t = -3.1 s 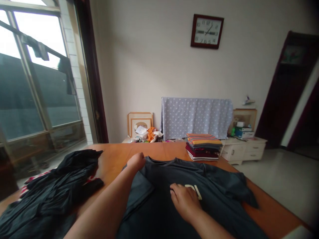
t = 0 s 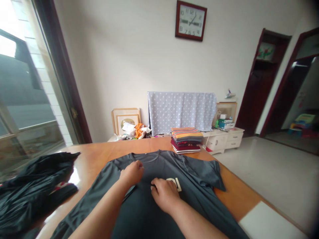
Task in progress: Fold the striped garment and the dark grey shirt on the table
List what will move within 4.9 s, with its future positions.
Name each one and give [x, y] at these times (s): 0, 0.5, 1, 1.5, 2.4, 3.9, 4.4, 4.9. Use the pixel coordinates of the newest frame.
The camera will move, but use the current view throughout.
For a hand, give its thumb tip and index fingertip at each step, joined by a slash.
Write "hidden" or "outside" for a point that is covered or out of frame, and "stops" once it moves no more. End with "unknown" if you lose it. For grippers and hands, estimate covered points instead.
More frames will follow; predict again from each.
dark grey T-shirt with logo: [146, 206] [147, 220] [147, 220] [150, 217] [155, 212] outside stops
left hand: [142, 169]/[142, 169] [139, 203]/[134, 192] [137, 200]/[132, 190] [138, 199]/[133, 188] [138, 200]/[133, 189] [138, 208]/[130, 195] outside outside
right hand: [154, 187]/[152, 185] [155, 188]/[151, 186] [180, 166]/[178, 168] unknown

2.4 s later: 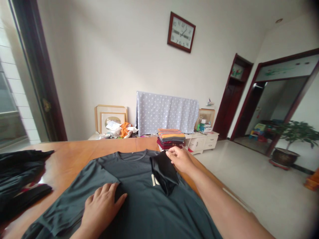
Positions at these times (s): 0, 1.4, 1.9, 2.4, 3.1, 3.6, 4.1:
dark grey T-shirt with logo: [140, 202] outside outside outside outside outside outside
left hand: [124, 195]/[118, 186] [123, 201]/[116, 191] outside/[86, 232] outside outside outside outside

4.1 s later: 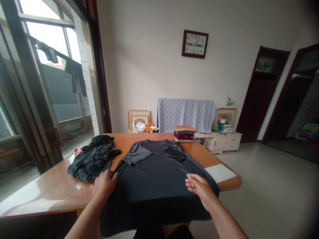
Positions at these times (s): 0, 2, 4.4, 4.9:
dark grey T-shirt with logo: [156, 181] [158, 170] [155, 167] [153, 171]
left hand: [117, 173]/[113, 174] [138, 146]/[138, 146] [121, 142]/[120, 144] [115, 154]/[117, 154]

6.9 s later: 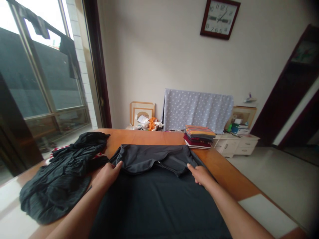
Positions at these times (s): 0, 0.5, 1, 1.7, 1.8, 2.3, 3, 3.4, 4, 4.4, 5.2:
left hand: [122, 164]/[116, 171] [122, 162]/[122, 163] [122, 164]/[117, 161] [121, 174]/[119, 162] [118, 181]/[117, 168] [105, 213]/[104, 192] [104, 210]/[100, 195] [121, 219]/[115, 200] [137, 200]/[131, 195] [204, 198]/[205, 194] [211, 202]/[214, 195]
right hand: [188, 165]/[193, 175] [186, 164]/[188, 172] [186, 167]/[187, 168] [193, 176]/[198, 174] [197, 183]/[201, 181] [206, 219]/[211, 212] [225, 217]/[224, 205] [209, 225]/[209, 208] [205, 210]/[206, 195] [223, 211]/[216, 199] [211, 166]/[209, 165]

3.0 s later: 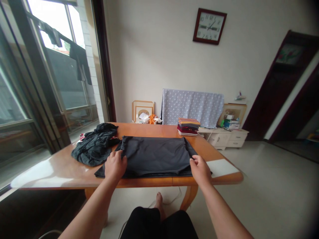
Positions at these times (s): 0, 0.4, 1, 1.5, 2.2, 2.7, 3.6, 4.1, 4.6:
left hand: [126, 156]/[122, 152] [133, 165]/[129, 159] [143, 156]/[139, 156] [182, 155]/[184, 155] [186, 157]/[189, 155] [187, 162]/[191, 157] stops
right hand: [191, 160]/[192, 157] [184, 168]/[186, 163] [183, 163]/[186, 158] [194, 163]/[192, 160] [192, 142]/[191, 143] [185, 135]/[184, 135] [181, 139]/[181, 137] [187, 141]/[187, 139] [187, 146]/[189, 149]

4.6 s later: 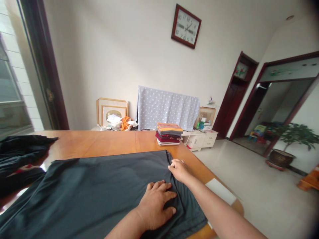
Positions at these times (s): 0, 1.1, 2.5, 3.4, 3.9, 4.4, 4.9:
dark grey T-shirt with logo: [111, 196] [128, 190] [128, 190] [128, 190] [128, 190] [123, 190] [125, 187]
crumpled dark ribbed garment: [19, 165] [19, 165] [19, 165] outside outside outside outside
left hand: [174, 213]/[179, 196] [169, 190]/[168, 185] [118, 188]/[120, 181] outside [15, 191]/[19, 189] [43, 175]/[45, 171] [54, 164]/[60, 161]
right hand: [170, 167]/[172, 170] [174, 184]/[173, 174] [172, 205]/[169, 190] [139, 185]/[141, 178] [52, 198]/[60, 195] outside outside

